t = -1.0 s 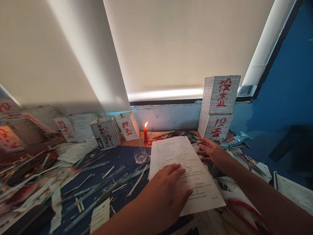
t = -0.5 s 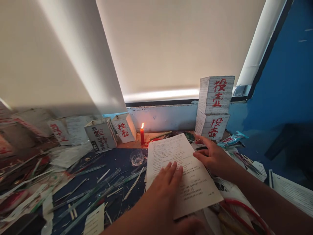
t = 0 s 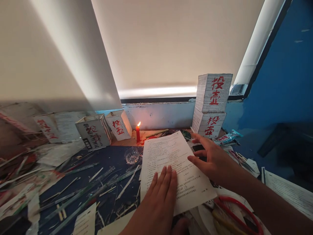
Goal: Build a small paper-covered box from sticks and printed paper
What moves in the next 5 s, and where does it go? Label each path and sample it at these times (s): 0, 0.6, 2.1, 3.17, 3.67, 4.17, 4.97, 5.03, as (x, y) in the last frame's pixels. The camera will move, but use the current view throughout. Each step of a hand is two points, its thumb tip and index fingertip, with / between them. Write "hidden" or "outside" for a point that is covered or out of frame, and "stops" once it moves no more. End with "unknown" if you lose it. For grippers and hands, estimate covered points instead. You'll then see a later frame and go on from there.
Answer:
printed paper sheet: (174, 170) (172, 170) (163, 176) (160, 170) (159, 173) stops
left hand: (181, 220)/(178, 173) (182, 208)/(179, 176) (170, 160)/(166, 173) (161, 170)/(146, 185) (158, 165)/(146, 178) (159, 169)/(147, 182) (159, 168)/(149, 179) (159, 169)/(150, 179)
right hand: (189, 156)/(191, 134) (193, 161)/(192, 137) (175, 176)/(170, 150) (145, 123)/(148, 122) (144, 127)/(146, 124) stops

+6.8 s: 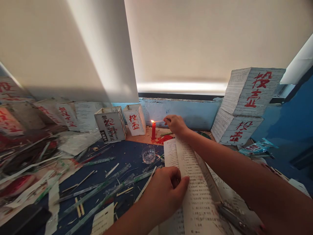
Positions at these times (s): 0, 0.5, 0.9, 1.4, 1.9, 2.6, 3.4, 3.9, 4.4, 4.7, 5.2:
printed paper sheet: (190, 185) (190, 185) (190, 185) (190, 184) (190, 182) (191, 177) stops
translucent hot glue stick: (161, 121) (161, 121) (161, 122) (162, 122) (192, 117) (212, 136) (210, 139) (211, 143) (211, 146) (211, 142) (214, 144)
right hand: (162, 124)/(163, 121) (162, 123)/(163, 121) (162, 123)/(163, 120) (163, 120)/(163, 119) (200, 120)/(197, 122) (222, 132)/(217, 134) (217, 135)/(213, 137) (218, 137)/(215, 140) (219, 137)/(216, 141) (218, 136)/(214, 139) (222, 135)/(219, 138)

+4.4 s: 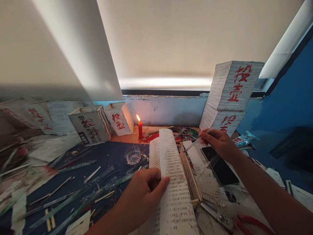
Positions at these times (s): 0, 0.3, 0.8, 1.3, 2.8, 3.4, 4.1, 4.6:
translucent hot glue stick: (194, 143) (194, 139) (197, 141) (194, 145) (202, 158) (195, 147) (193, 134) (163, 115)
right hand: (201, 134)/(199, 137) (200, 132)/(198, 135) (204, 132)/(202, 134) (200, 136)/(199, 139) (206, 142)/(203, 147) (199, 138)/(198, 142) (200, 134)/(197, 132) (160, 116)/(158, 115)

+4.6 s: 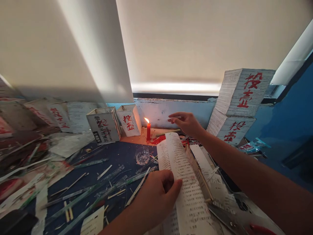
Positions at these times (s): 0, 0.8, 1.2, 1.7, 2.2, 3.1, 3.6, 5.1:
printed paper sheet: (181, 181) (179, 176) (180, 177) (180, 178) (180, 178) (180, 178) (180, 178) (186, 188)
translucent hot glue stick: (173, 118) (155, 120) (155, 121) (155, 121) (155, 121) (155, 121) (155, 121) (219, 171)
left hand: (181, 180)/(171, 194) (180, 188)/(187, 168) (184, 191)/(185, 167) (185, 191)/(183, 166) (185, 191)/(183, 166) (185, 192)/(183, 167) (185, 191)/(183, 167) (184, 188)/(185, 168)
right hand: (170, 119)/(168, 118) (154, 121)/(154, 119) (155, 121)/(155, 120) (154, 121)/(154, 120) (154, 121)/(154, 120) (154, 121)/(155, 120) (154, 121)/(155, 120) (216, 160)/(219, 162)

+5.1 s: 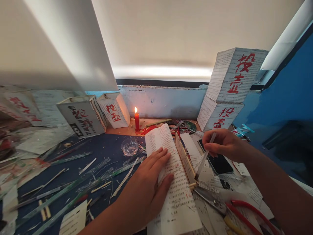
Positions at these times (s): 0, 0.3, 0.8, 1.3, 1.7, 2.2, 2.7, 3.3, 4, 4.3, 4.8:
translucent hot glue stick: (205, 157) (203, 148) (205, 154) (206, 156) (203, 133) (200, 145) (206, 151) (197, 143) (197, 143) (201, 147) (207, 158)
right hand: (203, 146)/(206, 148) (203, 139)/(204, 142) (206, 146)/(209, 149) (205, 147)/(208, 149) (203, 134)/(203, 136) (202, 140)/(203, 142) (207, 142)/(208, 146) (201, 137)/(201, 138) (202, 139)/(202, 140) (204, 142)/(205, 144) (207, 150)/(209, 153)

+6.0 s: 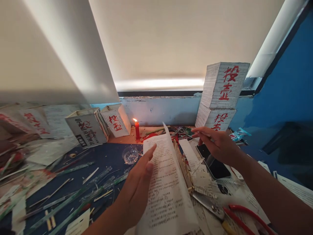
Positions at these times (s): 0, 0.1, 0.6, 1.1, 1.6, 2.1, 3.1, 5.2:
printed paper sheet: (165, 180) (177, 179) (177, 181) (175, 179) (175, 180) (174, 178) (173, 178) (170, 174)
left hand: (151, 164)/(155, 147) (164, 167)/(166, 153) (209, 185)/(189, 153) (200, 162)/(182, 143) (191, 152)/(179, 138) (179, 142)/(176, 137) (182, 136)/(178, 132) (174, 133)/(170, 129)
right hand: (198, 135)/(192, 132) (198, 135)/(191, 134) (193, 140)/(191, 143) (196, 137)/(196, 142) (193, 174)/(198, 159) (191, 176)/(195, 160) (191, 177)/(194, 159) (201, 153)/(203, 151)

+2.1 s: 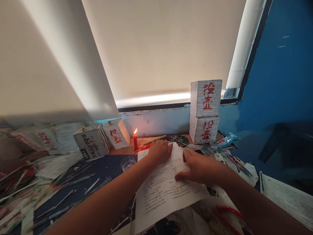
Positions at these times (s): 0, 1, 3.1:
left hand: (171, 150)/(168, 145) (174, 144)/(171, 140) (167, 141)/(164, 138)
right hand: (176, 178)/(183, 164) (176, 178)/(182, 163) (189, 158)/(192, 156)

